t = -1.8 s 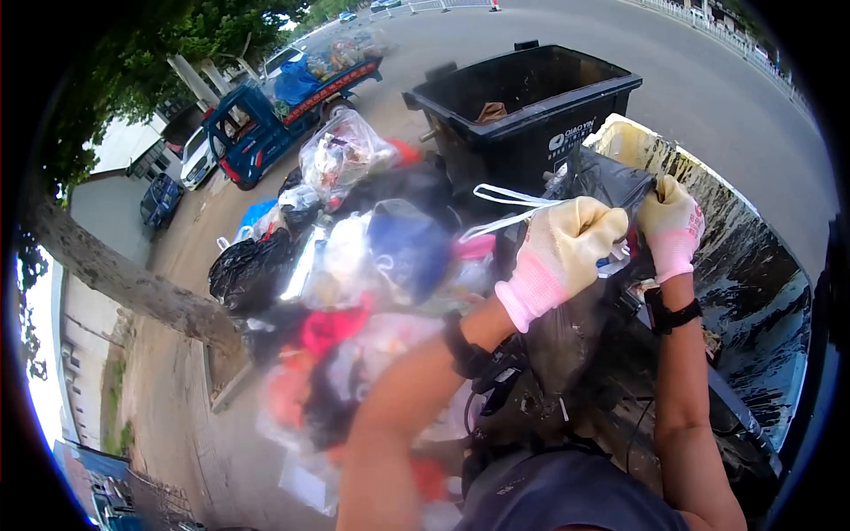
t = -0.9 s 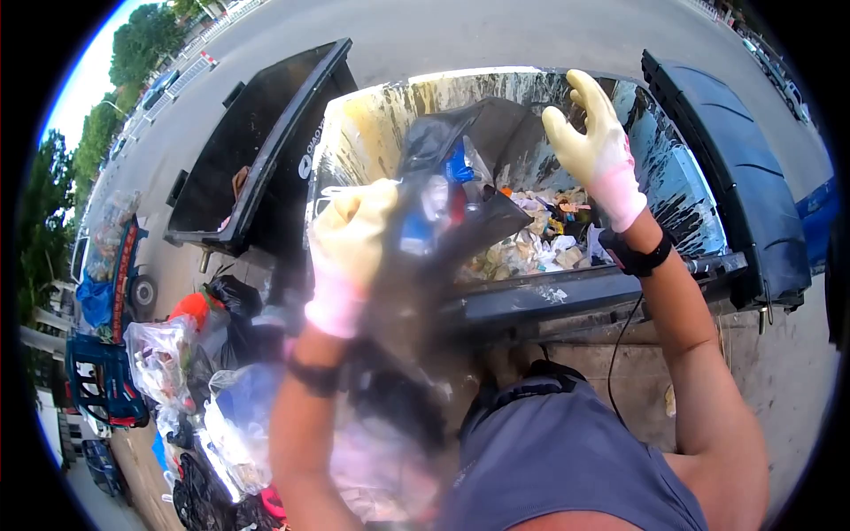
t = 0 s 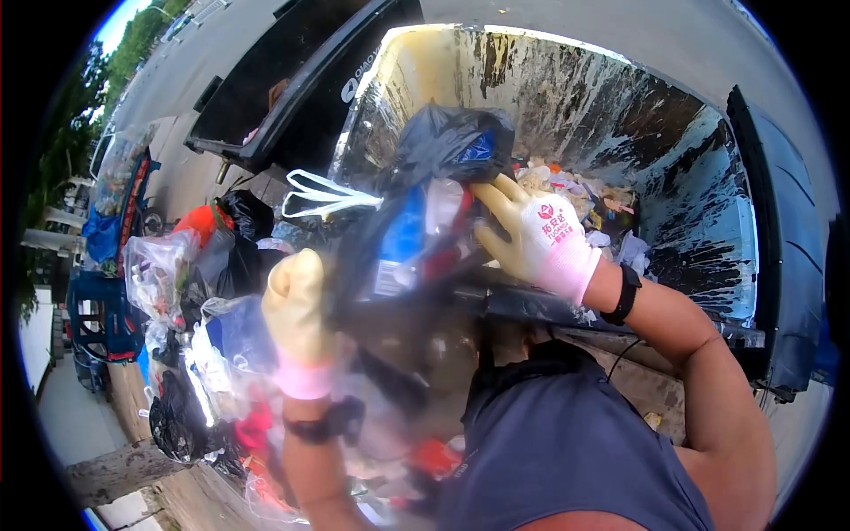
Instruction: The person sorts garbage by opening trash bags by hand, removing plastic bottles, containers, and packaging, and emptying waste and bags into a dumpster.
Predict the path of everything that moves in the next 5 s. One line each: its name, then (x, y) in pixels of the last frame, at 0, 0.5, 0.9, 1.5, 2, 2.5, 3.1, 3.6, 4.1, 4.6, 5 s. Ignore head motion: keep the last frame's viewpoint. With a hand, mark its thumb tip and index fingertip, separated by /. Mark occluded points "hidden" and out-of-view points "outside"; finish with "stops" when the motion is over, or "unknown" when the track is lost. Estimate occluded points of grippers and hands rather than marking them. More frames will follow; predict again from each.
black trash bag with white drawstring: (418, 212) (396, 219) (321, 279) (294, 277) (341, 236) (403, 206) (400, 238) (425, 222) (440, 213) (418, 212) (387, 234)
clear plastic cylindrical container: (449, 208) (519, 133) (413, 119) (205, 482) (236, 457) hidden hidden hidden hidden hidden hidden
blue cookie box: (402, 236) (386, 214) (309, 263) (303, 279) (353, 225) (426, 222) (433, 184) (639, 95) (688, 470) hidden hidden
left hand: (302, 252)/(321, 267) (287, 279)/(290, 276) (236, 295)/(256, 291) (251, 296)/(260, 287) (268, 238)/(291, 225) (317, 233)/(313, 190) (331, 265)/(321, 230) (332, 255)/(316, 224) (331, 233)/(322, 194) (335, 241)/(325, 213) (239, 234)/(246, 201)
right hand: (491, 224)/(485, 190) (571, 111)/(553, 109) (493, 97)/(453, 92) (218, 445)/(196, 432) (370, 302)/(345, 262) (455, 279)/(456, 273) (474, 182)/(461, 157) (690, 117)/(681, 107) (712, 474)/(722, 463) (422, 282)/(414, 231) (416, 336)/(433, 335)

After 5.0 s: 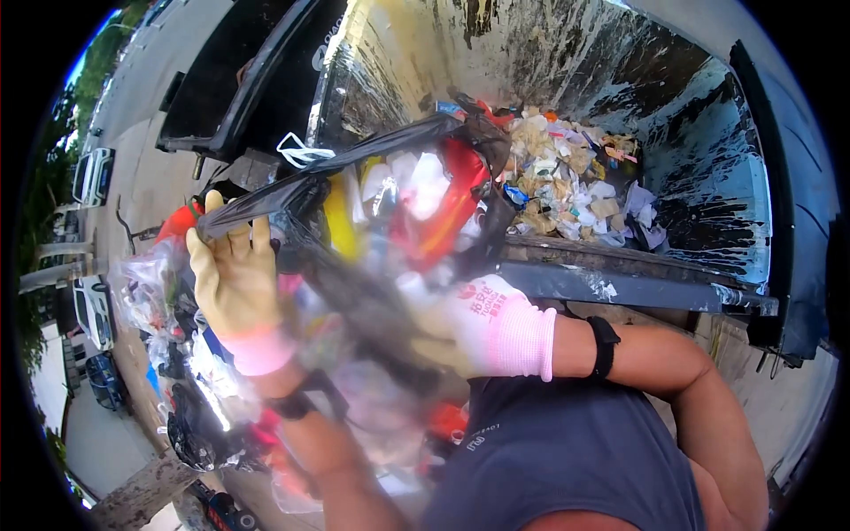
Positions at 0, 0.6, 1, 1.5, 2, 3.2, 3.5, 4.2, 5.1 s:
black trash bag with white drawstring: (372, 226) (405, 230) (406, 226) (406, 222) (405, 221) (467, 147) (449, 129) (503, 115) (325, 86)
left hand: (198, 257)/(199, 217) (345, 340)/(346, 319) (370, 342)/(383, 325) (368, 339)/(371, 316) (363, 281)/(375, 287) (458, 60)/(457, 49) (448, 6)/outside (475, 68)/(467, 84) (272, 137)/(274, 113)
right hand: (421, 340)/(441, 334) (441, 355)/(433, 342) (444, 355)/(425, 328) (435, 339)/(423, 321) (459, 194)/(480, 213) (537, 108)/(558, 88) (467, 172)/(507, 175) (530, 50)/(544, 84) (507, 8)/outside

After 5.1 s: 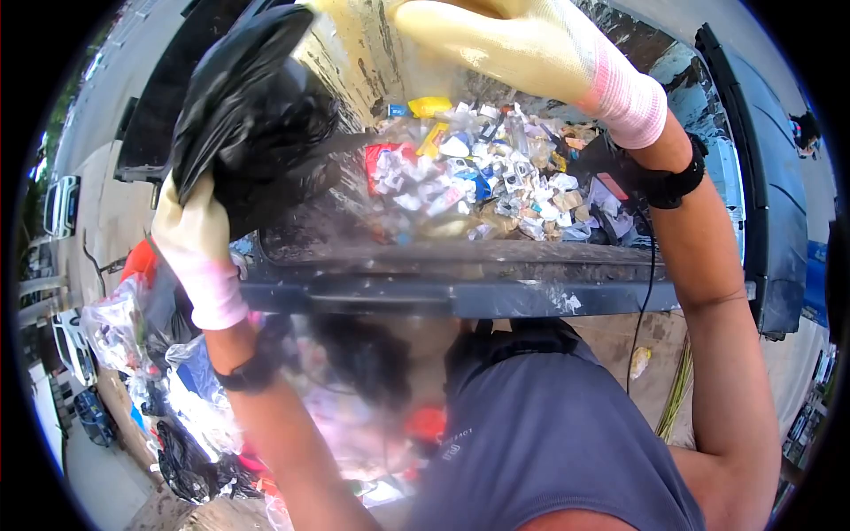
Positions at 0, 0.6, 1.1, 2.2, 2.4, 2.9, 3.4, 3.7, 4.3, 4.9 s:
black trash bag with white drawstring: (252, 119) (238, 230) (241, 227) (239, 238) (237, 239) (241, 232) (239, 232) (236, 227) (327, 492) (472, 530)
white plastic bottle with red cap: hidden hidden hidden (445, 173) (442, 179) (433, 196) (425, 214) (447, 145) (361, 391) (427, 519)
left hand: (204, 183)/(203, 157) (276, 273)/(271, 247) (283, 252)/(279, 256) (280, 259)/(268, 272) (280, 258)/(267, 275) (282, 253)/(274, 268) (284, 252)/(272, 254) (277, 247)/(269, 255) (372, 499)/(353, 498) (485, 530)/(480, 528)
right hand: (430, 13)/(411, 1) (476, 96)/(472, 93) (443, 199)/(444, 192) (439, 181)/(453, 178) (397, 199)/(410, 194) (495, 155)/(496, 155) (426, 222)/(435, 213) (456, 170)/(453, 158) (401, 410)/(342, 372) (445, 518)/(412, 519)

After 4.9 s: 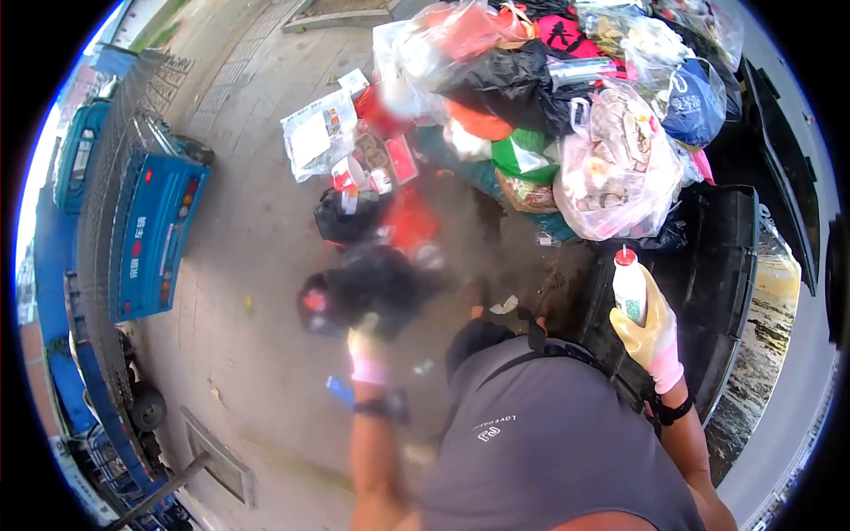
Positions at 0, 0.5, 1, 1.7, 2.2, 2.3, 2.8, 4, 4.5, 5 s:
black trash bag with white drawstring: (372, 292) (307, 350) (295, 366) (335, 283) (371, 331) (370, 331) (351, 340) (667, 169) (760, 214) (770, 246)
clear plastic cylindrical container: (582, 72) (582, 72) (582, 72) (582, 72) (604, 57) (593, 36) (328, 177) hidden hidden hidden
white plastic bottle with red cap: (630, 285) (476, 253) (310, 238) (370, 208) (370, 208) (370, 208) (370, 208) hidden hidden hidden
left hand: (372, 315)/(376, 306) (313, 375)/(312, 358) (317, 355)/(307, 356) (360, 302)/(334, 288) (372, 349)/(368, 334) (364, 355)/(366, 337) (346, 367)/(352, 346) (584, 167)/(587, 154) (652, 67)/(643, 57) (692, 43)/(685, 42)
right hand: (623, 310)/(639, 267) (482, 273)/(488, 241) (346, 291)/(337, 266) (608, 93)/(599, 76) (602, 62)/(604, 40) (593, 68)/(595, 44) (345, 201)/(368, 178) (675, 185)/(679, 163) (763, 233)/(773, 227) (767, 248)/(771, 250)

